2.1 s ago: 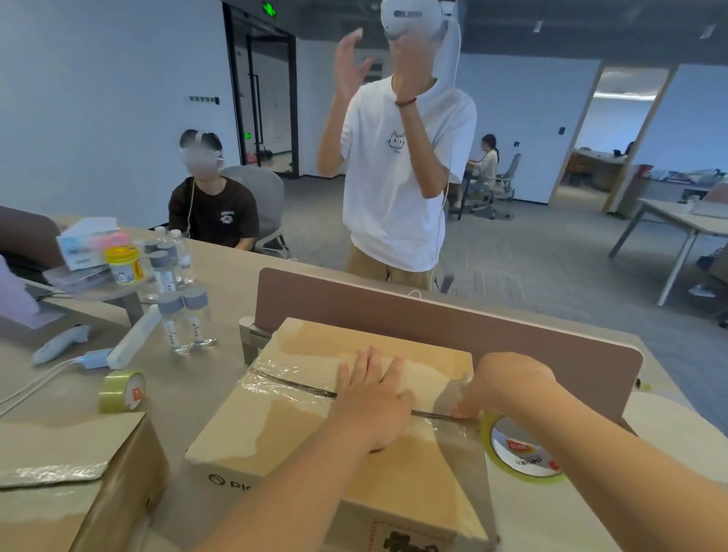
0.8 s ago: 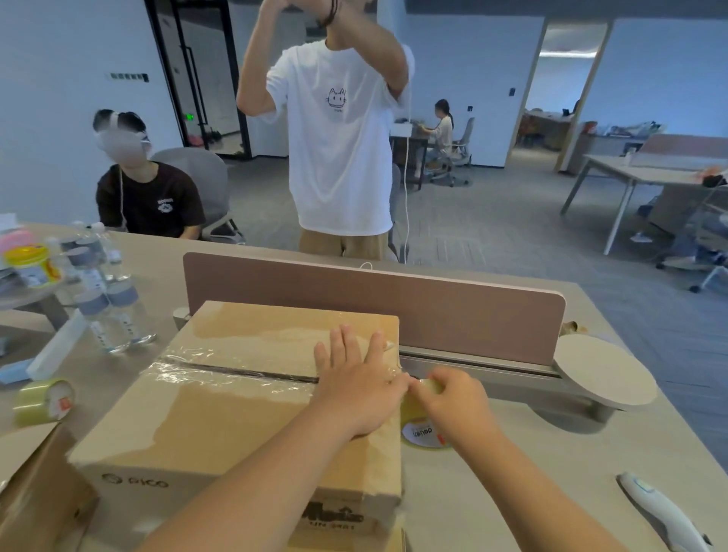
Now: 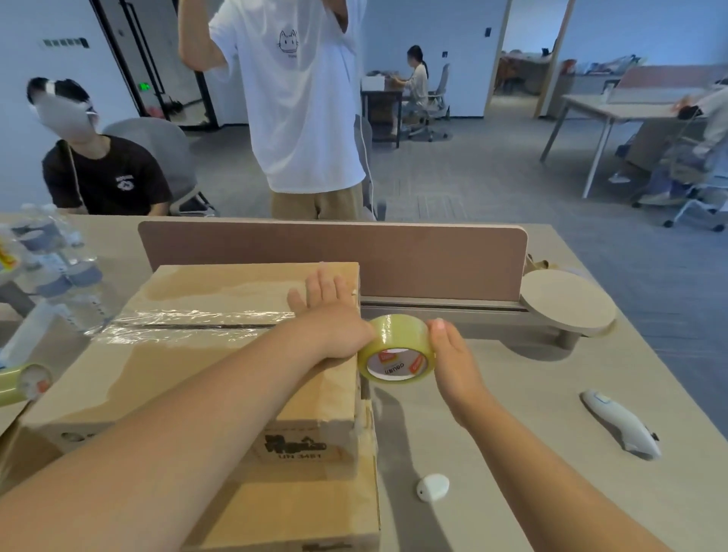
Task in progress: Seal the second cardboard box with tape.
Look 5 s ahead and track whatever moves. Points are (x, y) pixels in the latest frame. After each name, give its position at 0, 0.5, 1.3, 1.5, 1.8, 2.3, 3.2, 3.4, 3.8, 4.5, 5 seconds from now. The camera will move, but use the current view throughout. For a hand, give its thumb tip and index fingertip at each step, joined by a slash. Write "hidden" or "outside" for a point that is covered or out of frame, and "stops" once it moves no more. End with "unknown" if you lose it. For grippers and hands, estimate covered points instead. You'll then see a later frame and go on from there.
yellowish roll of clear packing tape: (396, 348) (395, 348) (395, 348) (395, 348) (397, 348) (437, 330) (436, 327) (435, 316) (419, 266) (365, 259) (393, 249)
small white oval cutter: (432, 487) (429, 484) (416, 380) (421, 373) (405, 377) (390, 338) (403, 411) (406, 429) (406, 429) hidden hidden
left hand: (362, 323)/(339, 269) (376, 289)/(385, 275) (403, 275)/(402, 284) (448, 325)/(407, 335) (437, 337)/(414, 345) (439, 320)/(428, 331) (444, 321)/(441, 326) (441, 314)/(432, 322) (425, 257)/(424, 264) (359, 235)/(357, 253) (369, 231)/(375, 244)
right hand: (434, 321)/(417, 330) (442, 512)/(431, 486) (417, 387)/(416, 386) (426, 384)/(434, 372) (407, 379)/(401, 371) (388, 337)/(394, 358) (431, 405)/(426, 386) (411, 334)/(390, 320) (332, 331)/(343, 289) (373, 268)/(388, 197) (391, 246)/(411, 214)

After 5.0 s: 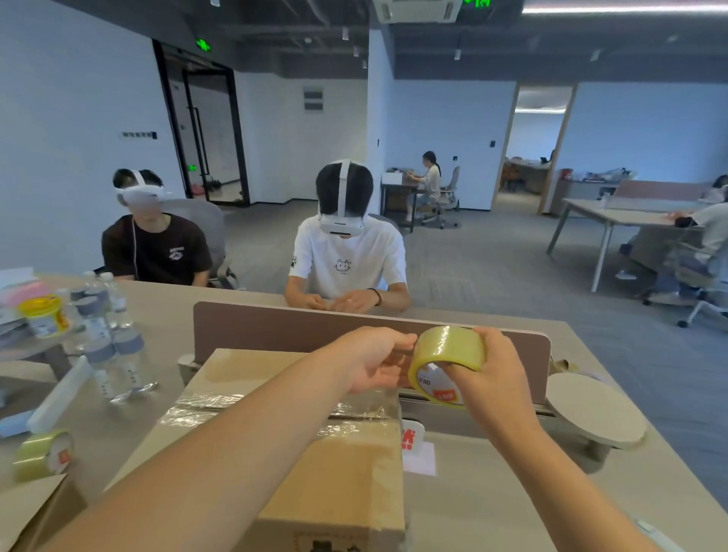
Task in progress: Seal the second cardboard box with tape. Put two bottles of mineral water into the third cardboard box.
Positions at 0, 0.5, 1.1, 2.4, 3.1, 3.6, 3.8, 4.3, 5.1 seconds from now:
yellowish roll of clear packing tape: (446, 364) (478, 365) (467, 366) (448, 385) hidden hidden hidden hidden hidden
brown cardboard box: (34, 518) (34, 518) (34, 518) (34, 518) outside outside outside outside outside
left hand: (417, 339)/(423, 352) (427, 323)/(435, 318) (461, 316)/(466, 315) (238, 367)/(221, 344) outside outside outside outside outside
right hand: (440, 357)/(459, 332) (474, 368)/(498, 362) (455, 361)/(472, 363) (323, 390)/(347, 370) outside outside outside outside/(22, 492) (29, 527)/(44, 545)

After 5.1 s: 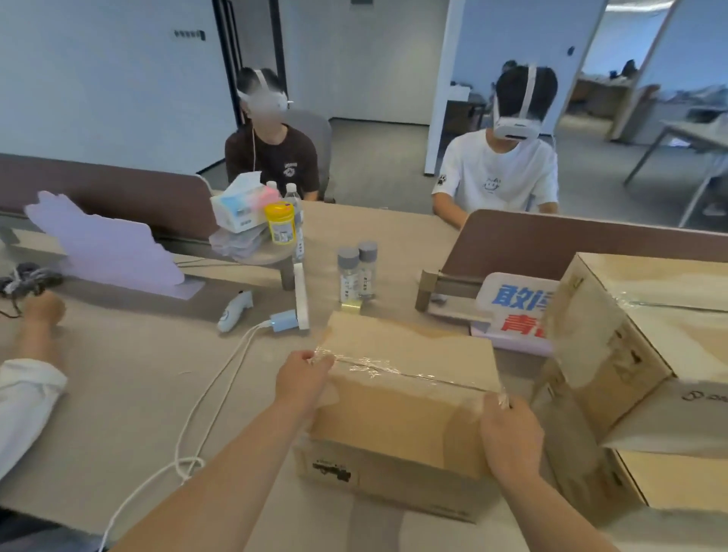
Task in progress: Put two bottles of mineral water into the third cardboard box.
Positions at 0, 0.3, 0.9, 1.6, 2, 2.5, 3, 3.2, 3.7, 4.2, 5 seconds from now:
brown cardboard box: (404, 410) (404, 417) (402, 446) (408, 416) (406, 427) (411, 427) (414, 427) (414, 426) (406, 421) (410, 400) (390, 393)
left hand: (329, 352)/(314, 351) (308, 329)/(327, 340) (325, 505)/(340, 430) (337, 500)/(338, 451) (368, 390)/(355, 398) (380, 418)/(334, 357) (377, 402)/(335, 359) (376, 397)/(336, 356) (363, 391)/(330, 358) (380, 373)/(372, 340) (294, 401)/(283, 381)
right hand: (497, 394)/(493, 410) (530, 383)/(513, 386) (463, 525)/(466, 455) outside/(471, 511) (449, 486)/(458, 447) (441, 405)/(451, 365) (438, 352)/(459, 333) (444, 348)/(462, 330) (435, 339)/(452, 315) (447, 367)/(449, 345) (480, 416)/(478, 370)

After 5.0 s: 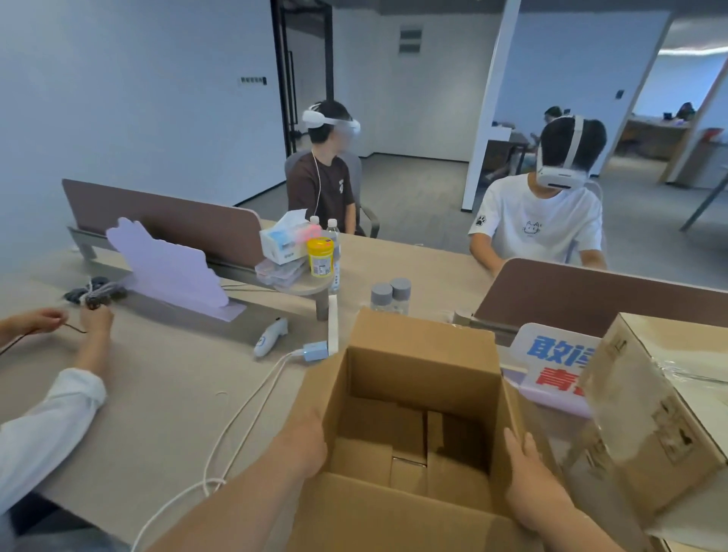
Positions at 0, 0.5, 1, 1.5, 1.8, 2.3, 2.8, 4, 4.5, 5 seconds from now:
brown cardboard box: (415, 438) (421, 418) (403, 395) (403, 395) (403, 395) (403, 395) (403, 395) (409, 457) (399, 467) (404, 444)
clear water bottle with gray cap: (381, 300) (381, 300) (383, 302) (388, 290) (397, 236) (389, 393) (404, 450) (404, 450) (404, 450) hidden
clear water bottle with gray cap: (400, 296) (400, 296) (400, 298) (414, 292) (444, 249) (449, 406) (451, 453) (451, 453) (451, 453) hidden
left hand: (320, 437)/(311, 414) (348, 340)/(342, 334) (388, 301)/(377, 273) (393, 297)/(382, 272) (406, 236)/(381, 207) (407, 356)/(392, 369) (358, 402)/(356, 398) (290, 505)/(307, 459) (291, 530)/(310, 475) (312, 457)/(287, 460)
right hand: (510, 479)/(509, 428) (467, 370)/(463, 372) (408, 286)/(402, 265) (416, 289)/(414, 267) (439, 242)/(457, 206) (447, 368)/(466, 352) (480, 427)/(485, 421) (522, 498)/(521, 500) (540, 531)/(503, 466) (495, 463)/(516, 431)

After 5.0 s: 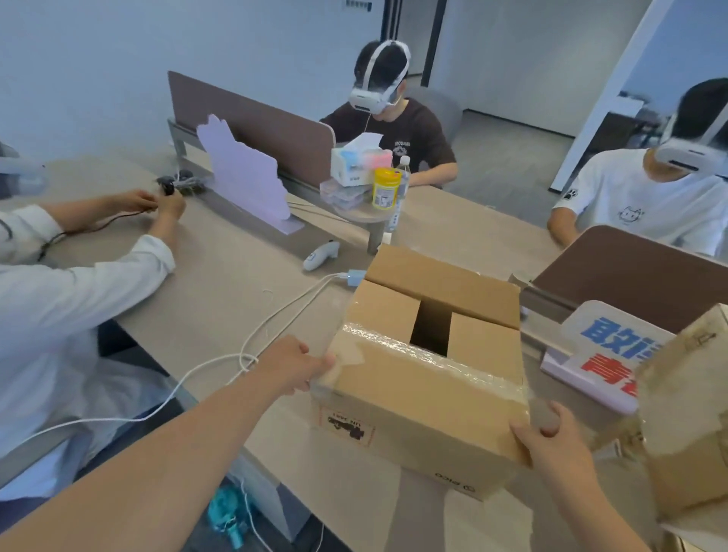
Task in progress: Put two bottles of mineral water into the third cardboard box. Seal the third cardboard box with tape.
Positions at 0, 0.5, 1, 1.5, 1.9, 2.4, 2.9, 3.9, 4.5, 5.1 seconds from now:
brown cardboard box: (423, 381) (424, 379) (421, 383) (431, 384) (429, 405) (417, 391) (429, 397) stops
left hand: (335, 354)/(312, 352) (406, 330)/(409, 321) (407, 327)/(407, 317) (399, 338)/(412, 324) (425, 326)/(425, 299) (420, 349)/(415, 319) (603, 280)/(584, 288) outside outside outside
right hand: (513, 414)/(546, 395) (507, 433)/(512, 382) (515, 344)/(521, 333) (530, 301)/(515, 298) (522, 346)/(502, 344) (464, 377)/(496, 356) outside outside outside outside

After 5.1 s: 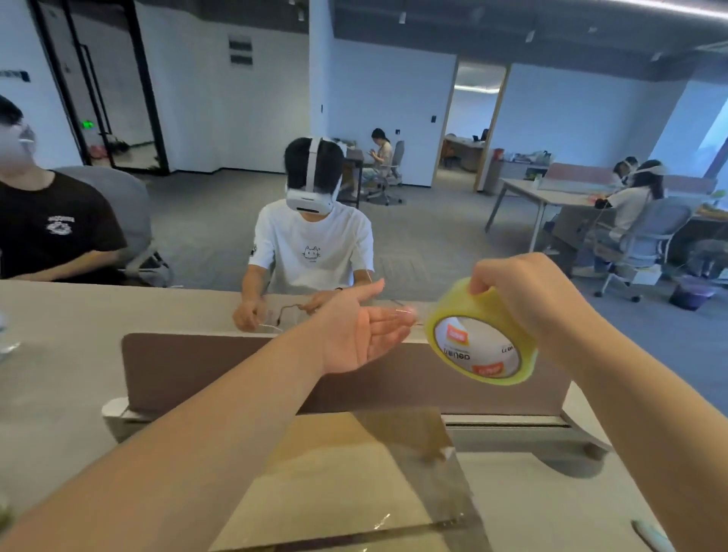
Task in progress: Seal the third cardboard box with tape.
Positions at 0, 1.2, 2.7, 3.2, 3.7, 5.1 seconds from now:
yellowish roll of clear packing tape: (480, 336) outside hidden hidden outside outside
left hand: (391, 284)/(413, 318) outside outside outside outside outside
right hand: (469, 284)/(487, 298) outside unknown

